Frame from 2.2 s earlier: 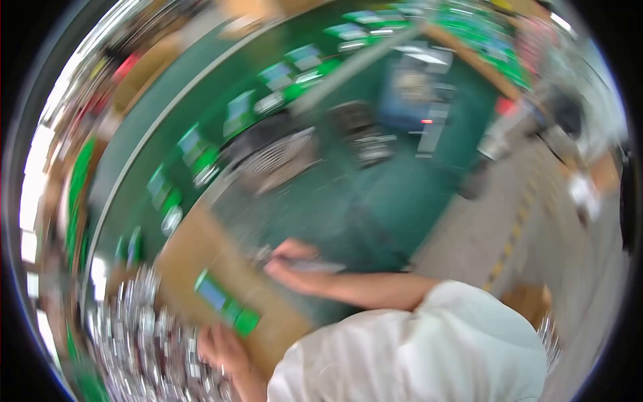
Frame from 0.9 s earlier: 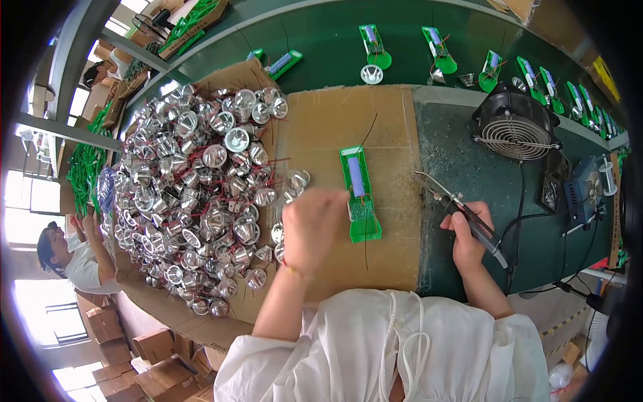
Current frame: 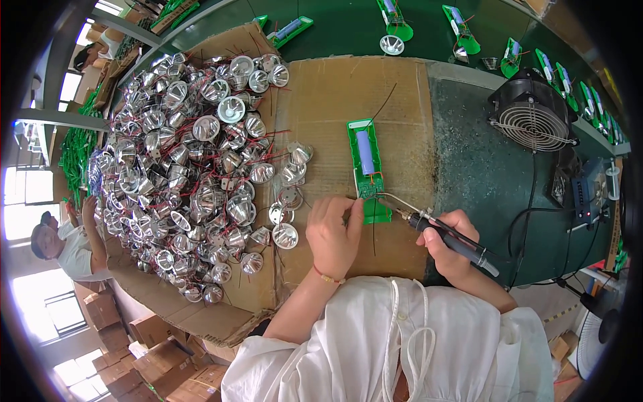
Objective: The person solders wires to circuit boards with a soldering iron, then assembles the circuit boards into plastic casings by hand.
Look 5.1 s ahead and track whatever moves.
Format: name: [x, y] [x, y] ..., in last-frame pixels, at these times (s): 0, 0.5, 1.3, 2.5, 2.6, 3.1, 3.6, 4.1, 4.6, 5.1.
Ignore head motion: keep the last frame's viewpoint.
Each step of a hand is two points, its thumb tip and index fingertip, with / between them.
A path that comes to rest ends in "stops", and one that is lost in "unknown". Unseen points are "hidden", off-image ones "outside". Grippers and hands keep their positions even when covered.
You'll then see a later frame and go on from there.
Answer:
soldering iron: [447, 234] [452, 235] [453, 231] [472, 222] [471, 224] [469, 219] [476, 214] [473, 215] [477, 220] [462, 239]
green casing with battery and circuit board: [290, 31] [290, 31] [290, 31] [290, 31] [318, 24] [309, 33] [360, 143] [373, 178] stops
silver reflector with wires: [292, 173] [292, 173] [292, 173] hidden hidden hidden hidden hidden hidden [316, 241]
silver reflector with wires: [301, 154] [301, 154] [301, 154] [301, 154] [301, 154] [301, 154] [301, 154] [302, 151] [313, 162] [313, 162]
left hand: [358, 200]/[351, 206] [358, 201]/[352, 206] [362, 200]/[356, 207] [352, 37]/[338, 36] [325, 28]/[307, 25] [293, 54]/[284, 56] [363, 183]/[351, 191] [316, 153]/[294, 159] [338, 184]/[337, 181] [348, 219]/[345, 217]
right hand: [427, 230]/[434, 226] [433, 230]/[440, 223] [434, 222]/[438, 217] [452, 208]/[458, 206] [450, 211]/[455, 208] [448, 208]/[454, 205] [457, 201]/[459, 201] [458, 201]/[461, 200] [456, 203]/[459, 203] [442, 233]/[452, 223]

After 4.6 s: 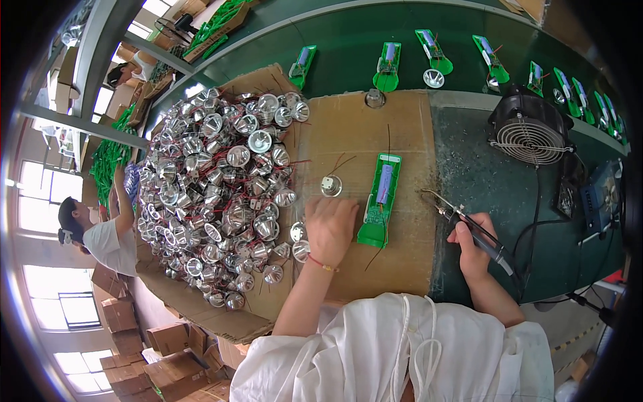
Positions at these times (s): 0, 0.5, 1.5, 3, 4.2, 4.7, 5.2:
soldering iron: [480, 237] [464, 254] [450, 261] [459, 254] [481, 246] [486, 248] [486, 237]
green casing with battery and circuit board: [301, 66] [301, 66] [301, 66] [301, 66] [336, 54] [344, 102] [382, 193]
silver reflector with wires: hidden [333, 254] hidden hidden [371, 88] stops
silver reflector with wires: [331, 186] [331, 186] [331, 186] [331, 186] [331, 186] [331, 186] [340, 222]
left hand: [354, 206]/[353, 203] [361, 236]/[359, 235] [368, 230]/[365, 233] [367, 226]/[362, 230] [358, 61]/[351, 63] [349, 127]/[337, 107] [338, 171]/[333, 170]
right hand: [460, 222]/[464, 222] [445, 249]/[454, 239] [426, 253]/[434, 249] [441, 244]/[448, 238] [463, 232]/[468, 232] [463, 232]/[469, 230] [471, 223]/[474, 223]

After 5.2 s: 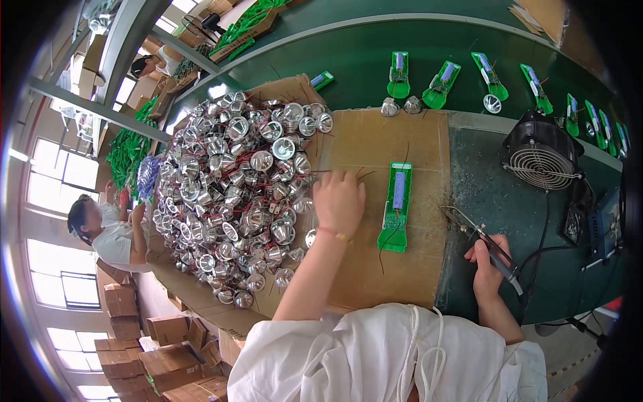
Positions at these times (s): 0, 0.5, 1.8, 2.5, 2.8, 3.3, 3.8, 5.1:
soldering iron: [492, 254] [474, 269] [471, 266] [459, 267] [465, 267] [488, 249] [492, 242] [490, 241]
silver reflector with wires: [355, 230] [361, 266] hidden hidden hidden hidden hidden hidden
left hand: [356, 181]/[351, 180] [373, 231]/[374, 235] [372, 255]/[373, 243] [391, 236]/[385, 236] [392, 234]/[386, 235] [400, 231]/[394, 233] stops
right hand: [479, 240]/[482, 240] [454, 260]/[462, 252] [452, 256]/[458, 251] [440, 258]/[447, 254] [447, 256]/[454, 251] [477, 241]/[477, 238] [481, 232]/[478, 230] [481, 232]/[479, 227]

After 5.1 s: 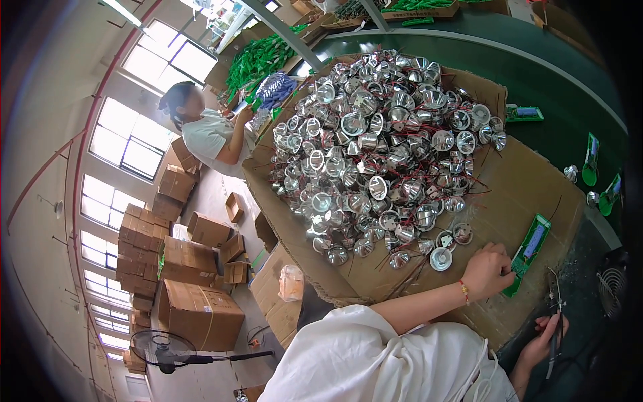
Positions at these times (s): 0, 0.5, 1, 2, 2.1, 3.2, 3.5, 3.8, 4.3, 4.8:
soldering iron: [556, 327] [554, 328] [554, 326] [537, 335] [536, 336] [551, 332] [549, 333] [549, 334] [527, 344] [526, 342]
green casing with battery and circuit board: [522, 114] [522, 114] [522, 114] [522, 114] [540, 120] [513, 259] stops
silver reflector with wires: [462, 233] [462, 233] [462, 233] [462, 233] [462, 233] [462, 233] [462, 233] [481, 240] hidden hidden
left hand: [509, 273]/[501, 274] [508, 274]/[500, 275] [512, 264]/[506, 262] [539, 113]/[538, 95] [519, 123]/[525, 104] [476, 249]/[474, 246] [476, 249]/[483, 243] [484, 260]/[484, 254] [494, 278]/[491, 273] [495, 277]/[490, 276]
right hand: [557, 315]/[556, 310] [555, 315]/[554, 310] [556, 314]/[554, 310] [534, 318]/[537, 318] [534, 317]/[537, 317] [552, 312]/[551, 312] [550, 311]/[551, 310] [550, 315]/[550, 313] [517, 327]/[526, 326] [516, 325]/[523, 324]

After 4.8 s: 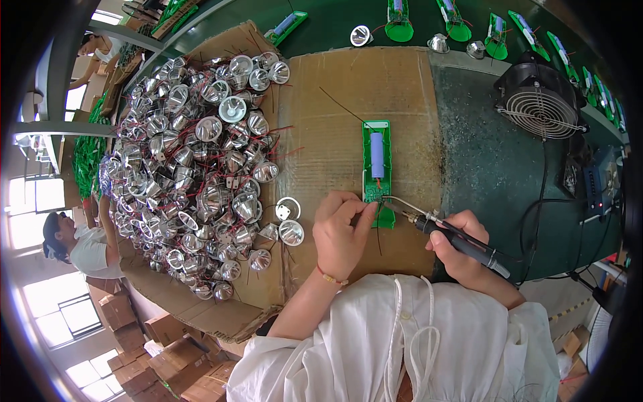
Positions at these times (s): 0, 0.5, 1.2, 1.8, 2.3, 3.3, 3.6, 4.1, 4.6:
soldering iron: [462, 241] [472, 238] [462, 232] [475, 229] [491, 217] [481, 215] [486, 209] [490, 223] [471, 239]
green casing with battery and circuit board: [377, 173] [377, 173] [377, 173] [377, 173] [378, 172] [392, 3] stops
green casing with battery and circuit board: [286, 27] [286, 27] [286, 27] [286, 27] [286, 27] [326, 51] [383, 164] stops
silver reflector with wires: hidden hidden [352, 220] [350, 220] [368, 247] [388, 30] stops
silver reflector with wires: hidden hidden hidden hidden hidden hidden hidden [319, 193] [352, 235]
left hand: [371, 204]/[365, 206] [365, 210]/[361, 208] [369, 208]/[364, 210] [367, 208]/[362, 209] [359, 205]/[355, 209] [332, 66]/[311, 32] [380, 174]/[345, 133] [314, 170]/[308, 171] [365, 204]/[361, 201]
right hand: [435, 234]/[444, 226] [453, 228]/[458, 222] [432, 224]/[439, 218] [457, 217]/[461, 213] [468, 204]/[472, 201] [457, 202]/[463, 199] [465, 192]/[467, 192] [468, 208]/[471, 205] [446, 228]/[452, 222]

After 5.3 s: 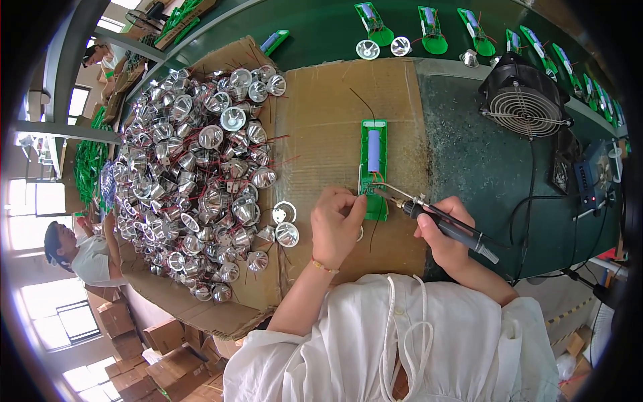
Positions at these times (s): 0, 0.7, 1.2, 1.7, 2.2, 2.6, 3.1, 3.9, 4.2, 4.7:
soldering iron: [448, 225] [457, 230] [454, 230] [470, 228] [475, 217] [460, 221] [466, 214] [474, 212] [478, 216] [475, 223]
green casing with battery and circuit board: [373, 170] [373, 170] [373, 170] [373, 170] [360, 55] [356, 26] stops
green casing with battery and circuit board: [273, 41] [273, 41] [273, 41] [273, 41] [273, 41] [286, 41] [343, 103] [364, 182] stops
silver reflector with wires: [358, 233] [358, 235] [361, 236] [359, 233] [362, 103] [350, 60] stops
silver reflector with wires: [284, 212] [284, 212] [284, 212] [284, 212] hidden hidden hidden [322, 184] [315, 190] [335, 183]
silver reflector with wires: [286, 234] [286, 234] [286, 234] [286, 234] [286, 234] [286, 234] [286, 234] [289, 214] [290, 207] [319, 232]
left hand: [361, 197]/[357, 200] [365, 200]/[360, 201] [368, 199]/[362, 200] [360, 196]/[356, 198] [343, 75]/[337, 80] [290, 53]/[277, 33] [350, 116]/[329, 72] [316, 198]/[310, 179] [300, 210]/[289, 178] [330, 215]/[313, 214]
right hand: [420, 215]/[428, 212] [431, 219]/[438, 216] [429, 220]/[436, 217] [447, 214]/[452, 211] [450, 202]/[455, 201] [437, 207]/[445, 206] [442, 198]/[448, 199] [452, 196]/[458, 198] [456, 197]/[460, 199] [453, 205]/[455, 203]

